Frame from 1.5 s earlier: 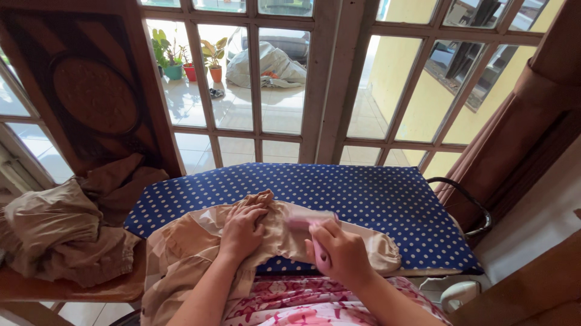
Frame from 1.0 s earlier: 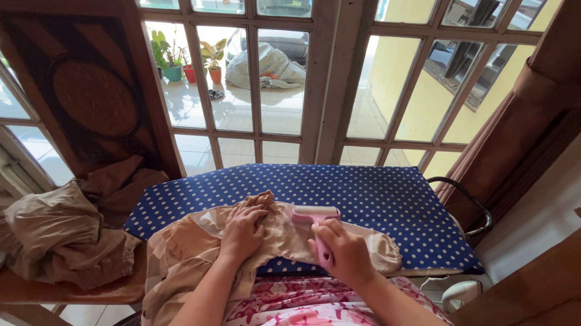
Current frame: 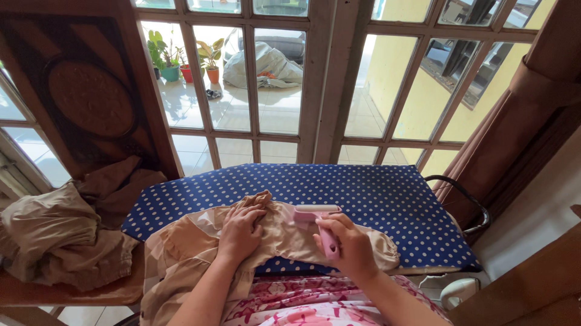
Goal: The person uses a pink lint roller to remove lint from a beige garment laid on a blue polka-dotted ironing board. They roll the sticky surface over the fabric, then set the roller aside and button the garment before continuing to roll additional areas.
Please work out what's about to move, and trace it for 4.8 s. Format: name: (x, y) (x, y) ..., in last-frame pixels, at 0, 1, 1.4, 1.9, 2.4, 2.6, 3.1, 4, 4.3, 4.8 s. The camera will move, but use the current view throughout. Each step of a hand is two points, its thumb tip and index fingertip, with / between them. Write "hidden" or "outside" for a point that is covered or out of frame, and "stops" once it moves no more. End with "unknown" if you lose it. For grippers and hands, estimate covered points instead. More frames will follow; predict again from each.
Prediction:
pink lint roller: (320, 225) (337, 229) (366, 231) (367, 228) (344, 227) (386, 232) (352, 227) (401, 231) (366, 228) (358, 225)
right hand: (315, 237)/(320, 224) (346, 213)/(344, 214) (385, 204)/(383, 211) (393, 204)/(393, 209) (366, 206)/(360, 216) (412, 205)/(403, 213) (373, 202)/(369, 211) (419, 200)/(412, 209) (384, 206)/(379, 209) (380, 200)/(375, 198)

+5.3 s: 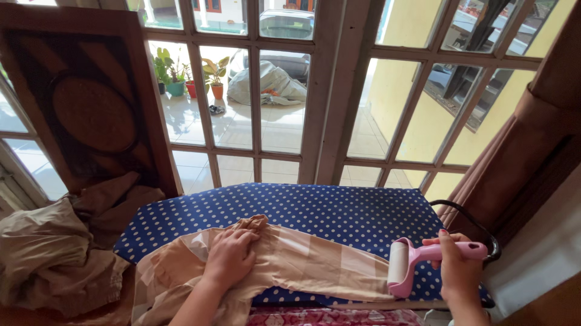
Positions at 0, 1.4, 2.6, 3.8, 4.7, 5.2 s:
pink lint roller: (421, 259) (313, 250) (381, 256) (384, 257) (377, 247) (432, 291)
left hand: (253, 250)/(255, 238) (255, 248)/(258, 236) (252, 249)/(257, 238) (252, 249)/(256, 237) (252, 249)/(257, 237) (241, 245)/(226, 226)
right hand: (442, 230)/(438, 240) (332, 226)/(327, 233) (396, 227)/(391, 232) (394, 228)/(389, 236) (361, 235)/(365, 243) (376, 271)/(380, 255)

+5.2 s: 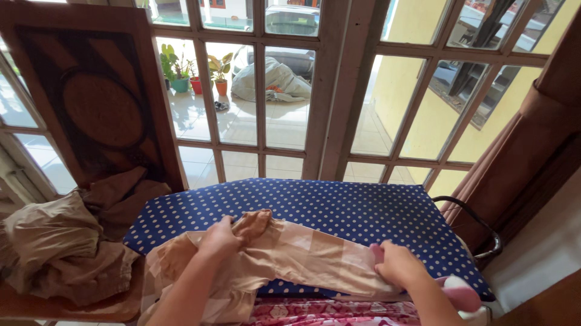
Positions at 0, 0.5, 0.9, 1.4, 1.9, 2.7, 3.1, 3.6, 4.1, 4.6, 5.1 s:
pink lint roller: (431, 283) (432, 197) (463, 248) (450, 243) (361, 248) (350, 241) (374, 241) (407, 247) (346, 234) (396, 245) (410, 243)
beige checked garment: (249, 261) (240, 207) (256, 211) (260, 237) stops
left hand: (245, 238)/(230, 221) (227, 150)/(224, 143) (253, 198)/(255, 184) (272, 269)/(272, 258) (263, 264)/(268, 262) (271, 268)/(277, 251) stops
right hand: (376, 264)/(380, 249) (404, 171)/(413, 176) (418, 203)/(427, 212) (440, 196)/(440, 213) (386, 212)/(378, 228) (373, 216)/(362, 229) (397, 217)/(390, 225) (433, 219)/(423, 230) (364, 208)/(357, 218) (423, 223)/(417, 228) (435, 214)/(428, 220)

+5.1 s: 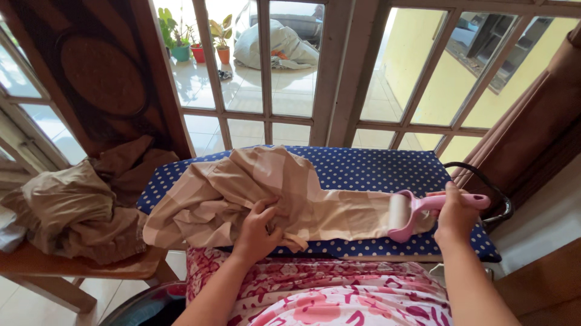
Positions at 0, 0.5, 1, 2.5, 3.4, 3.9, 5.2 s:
pink lint roller: (421, 209) (353, 210) (347, 210) (345, 245) (382, 218) (383, 213) (378, 230)
left hand: (277, 228)/(284, 214) (278, 227)/(284, 214) (280, 226)/(287, 213) (271, 226)/(282, 213) (276, 217)/(271, 213) stops
right hand: (449, 180)/(442, 187) (372, 179)/(368, 190) (370, 183)/(360, 196) (352, 256)/(349, 242) (378, 225)/(385, 216) (380, 216)/(386, 208) (379, 230)/(386, 225)

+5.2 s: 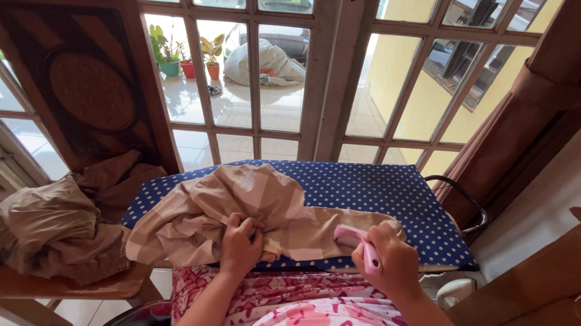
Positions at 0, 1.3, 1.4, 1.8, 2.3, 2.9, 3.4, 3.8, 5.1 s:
pink lint roller: (360, 244) (368, 233) (365, 249) (363, 241) (333, 228) (333, 251) (334, 255) (332, 238) (305, 229)
left hand: (258, 230)/(260, 226) (257, 232)/(259, 226) (257, 232)/(259, 226) (256, 230)/(258, 221) (249, 231)/(253, 216) (250, 229)/(254, 217) (251, 229)/(256, 220) stops
right hand: (360, 243)/(368, 239) (365, 235)/(370, 231) (364, 249)/(372, 245) (361, 243)/(369, 241) (328, 234)/(333, 225) (330, 258)/(336, 252) (333, 252)/(338, 247) (330, 239)/(334, 234) (305, 239)/(307, 227)

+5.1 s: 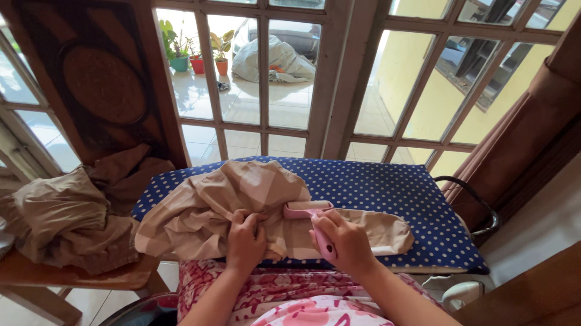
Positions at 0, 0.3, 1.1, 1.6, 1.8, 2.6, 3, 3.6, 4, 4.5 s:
pink lint roller: (313, 223) (317, 248) (323, 248) (323, 249) (322, 235) (328, 250) (348, 206) (356, 221) (362, 219) (365, 221)
right hand: (314, 232)/(315, 221) (317, 250)/(322, 247) (320, 251)/(326, 249) (322, 253)/(330, 250) (322, 240)/(326, 236) (326, 251)/(335, 246) (351, 214)/(355, 212) (354, 222)/(364, 222) (359, 220)/(368, 220) (363, 221)/(372, 220)

